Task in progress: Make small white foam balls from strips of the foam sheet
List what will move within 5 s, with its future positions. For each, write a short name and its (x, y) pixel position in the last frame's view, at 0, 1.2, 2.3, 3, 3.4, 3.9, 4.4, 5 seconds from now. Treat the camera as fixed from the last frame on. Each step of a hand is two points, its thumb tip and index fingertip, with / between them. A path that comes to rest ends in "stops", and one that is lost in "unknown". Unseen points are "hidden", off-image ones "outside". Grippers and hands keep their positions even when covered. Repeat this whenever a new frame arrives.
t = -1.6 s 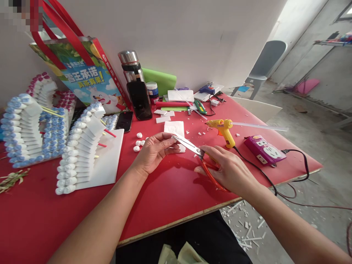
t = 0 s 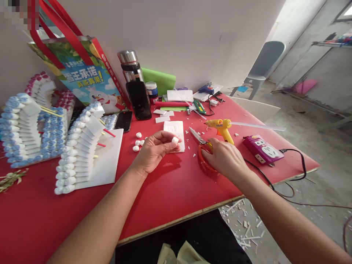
small white foam ball: (175, 140) (170, 135) (133, 141) (132, 146) stops
thin white foam sheet: (174, 132) (174, 132) (174, 132) (174, 132) (175, 135) (175, 127) (178, 144) (112, 130)
left hand: (177, 144)/(176, 139) (175, 140)/(174, 132) (138, 142)/(137, 141) (126, 145)/(133, 143) (151, 123)/(153, 121) (157, 127)/(156, 121) (170, 141)/(167, 125) (130, 125)/(129, 114)
right hand: (205, 149)/(209, 149) (168, 134)/(177, 142) (173, 136)/(177, 142) (175, 139)/(175, 144) (173, 152)/(173, 149) (179, 126)/(181, 129) (181, 117)/(176, 134) (141, 214)/(140, 176)

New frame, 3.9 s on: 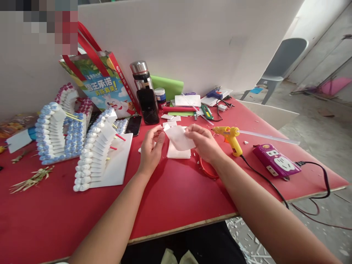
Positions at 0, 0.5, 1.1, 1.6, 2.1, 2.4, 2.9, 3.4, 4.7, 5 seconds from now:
thin white foam sheet: (179, 137) (182, 154) (122, 139) (143, 155) (141, 156) (142, 155) (148, 158) (179, 170) (182, 150) (183, 152)
left hand: (163, 134)/(163, 127) (176, 148)/(173, 132) (139, 132)/(138, 122) (147, 133)/(149, 121) (146, 133)/(150, 122) (146, 133)/(150, 122) (152, 136)/(156, 124) (173, 146)/(171, 131) (162, 140)/(172, 138) (172, 142)/(174, 148)
right hand: (185, 134)/(187, 136) (187, 125)/(182, 140) (146, 218)/(146, 180) (169, 193)/(172, 167) (142, 205)/(156, 164) (166, 204)/(180, 167) (171, 196)/(179, 167) (165, 151)/(174, 153) (181, 140)/(178, 139) (181, 141)/(176, 141)

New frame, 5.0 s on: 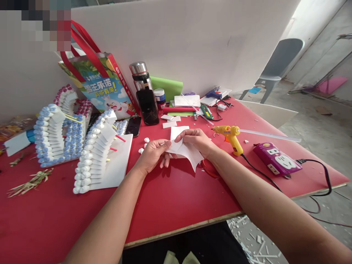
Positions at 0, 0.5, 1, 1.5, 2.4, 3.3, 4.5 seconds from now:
thin white foam sheet: (185, 151) (185, 154) (183, 146) (183, 146) (185, 152) (193, 162) (200, 158)
left hand: (173, 142)/(175, 147) (172, 143)/(175, 143) (164, 142)/(169, 136) (166, 140)/(170, 138) (171, 145)/(176, 140) (172, 149)/(176, 149) (175, 146)/(176, 147)
right hand: (182, 141)/(177, 141) (175, 145)/(178, 144) (182, 136)/(180, 135) (183, 138)/(180, 137) (180, 147)/(175, 145) (178, 138)/(172, 146) (178, 145)/(179, 152)

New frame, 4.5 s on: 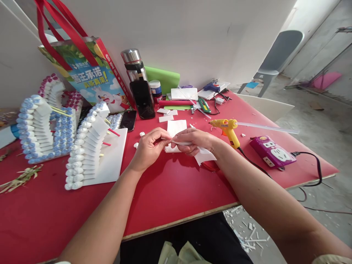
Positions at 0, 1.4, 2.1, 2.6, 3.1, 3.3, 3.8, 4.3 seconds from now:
thin white foam sheet: (197, 152) (183, 148) (189, 156) (188, 158) (188, 156) (188, 155) (188, 155) (187, 152)
left hand: (171, 140)/(172, 141) (169, 139)/(164, 147) (170, 139)/(170, 146) (169, 139)/(169, 146) (169, 141)/(171, 147) (169, 141)/(173, 143) (173, 137)/(177, 134) (170, 135)/(173, 135)
right hand: (174, 139)/(175, 146) (172, 141)/(173, 141) (173, 140)/(175, 142) (174, 140)/(175, 143) (173, 140)/(174, 144) (174, 139)/(175, 142) (175, 136)/(175, 139) (171, 135)/(173, 138)

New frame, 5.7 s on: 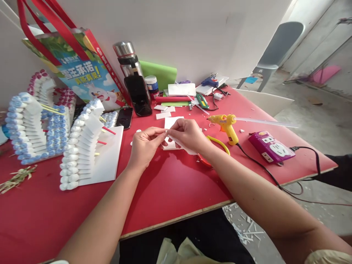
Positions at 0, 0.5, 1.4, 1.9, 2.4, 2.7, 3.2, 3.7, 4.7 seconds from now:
thin white foam sheet: (185, 147) (186, 151) (184, 147) (175, 153) (180, 152) stops

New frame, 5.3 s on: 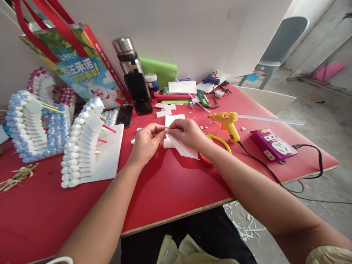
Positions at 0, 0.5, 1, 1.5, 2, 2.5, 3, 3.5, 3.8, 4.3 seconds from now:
left hand: (169, 131)/(168, 129) (172, 133)/(169, 132) (170, 132)/(168, 131) (169, 135)/(170, 134) (169, 134)/(169, 136) (169, 130)/(168, 133) (169, 131)/(168, 131) (168, 133)/(169, 136) (169, 133)/(171, 136) (169, 130)/(170, 128)

